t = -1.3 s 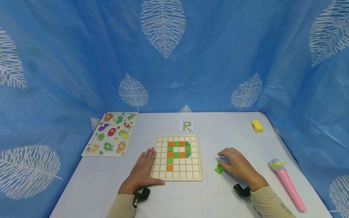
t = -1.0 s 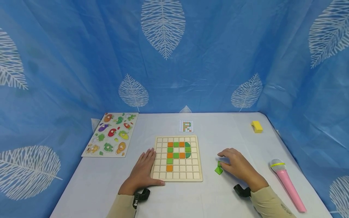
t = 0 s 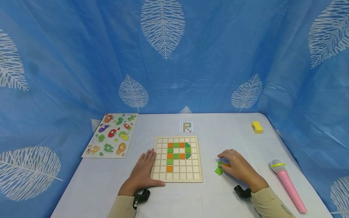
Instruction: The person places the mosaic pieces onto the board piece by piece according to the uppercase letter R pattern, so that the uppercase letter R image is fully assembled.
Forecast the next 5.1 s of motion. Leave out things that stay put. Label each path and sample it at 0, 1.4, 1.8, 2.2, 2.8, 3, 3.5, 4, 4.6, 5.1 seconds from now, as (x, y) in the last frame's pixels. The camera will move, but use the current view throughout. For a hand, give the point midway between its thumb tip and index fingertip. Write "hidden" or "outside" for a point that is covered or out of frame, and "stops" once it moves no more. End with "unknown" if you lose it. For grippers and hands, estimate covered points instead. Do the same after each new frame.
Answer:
green square mosaic tile: (220, 164) (220, 164) (220, 164) (221, 165) (221, 165) (221, 165) (221, 165) (221, 165) (221, 164) (205, 163)
right hand: (220, 162) (221, 164) (221, 164) (222, 165) (222, 165) (222, 165) (223, 166) (222, 165) (222, 165) (204, 164)

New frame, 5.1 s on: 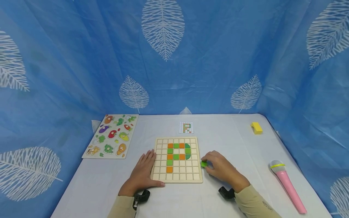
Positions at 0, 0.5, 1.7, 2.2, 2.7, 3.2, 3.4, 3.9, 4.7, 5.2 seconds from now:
green square mosaic tile: (204, 164) (174, 175) (168, 176) stops
right hand: (204, 165) (174, 175) (169, 179) (170, 179) (171, 178) (170, 177) (171, 175) (187, 167) (224, 159) (225, 161)

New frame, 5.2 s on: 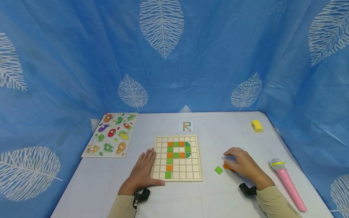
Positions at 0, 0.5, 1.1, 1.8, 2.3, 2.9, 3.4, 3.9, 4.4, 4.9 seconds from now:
right hand: (225, 159) (226, 161) (227, 161) (226, 162) (226, 163) (226, 164) (226, 165) stops

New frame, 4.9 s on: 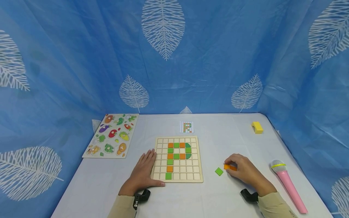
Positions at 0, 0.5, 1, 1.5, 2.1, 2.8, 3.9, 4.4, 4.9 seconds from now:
orange square mosaic tile: (227, 167) (227, 166) (226, 166) (226, 166) (225, 166) (208, 162) (177, 163) stops
right hand: (228, 168) (227, 168) (227, 167) (227, 168) (226, 167) (207, 164) (176, 164) stops

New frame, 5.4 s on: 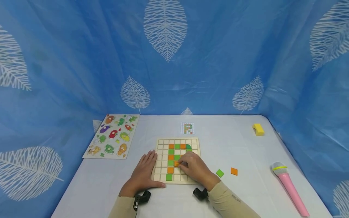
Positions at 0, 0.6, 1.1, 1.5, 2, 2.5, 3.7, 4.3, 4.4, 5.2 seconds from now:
right hand: (179, 166) (217, 162) (224, 165) (223, 166) (223, 166) (223, 167) (222, 169) stops

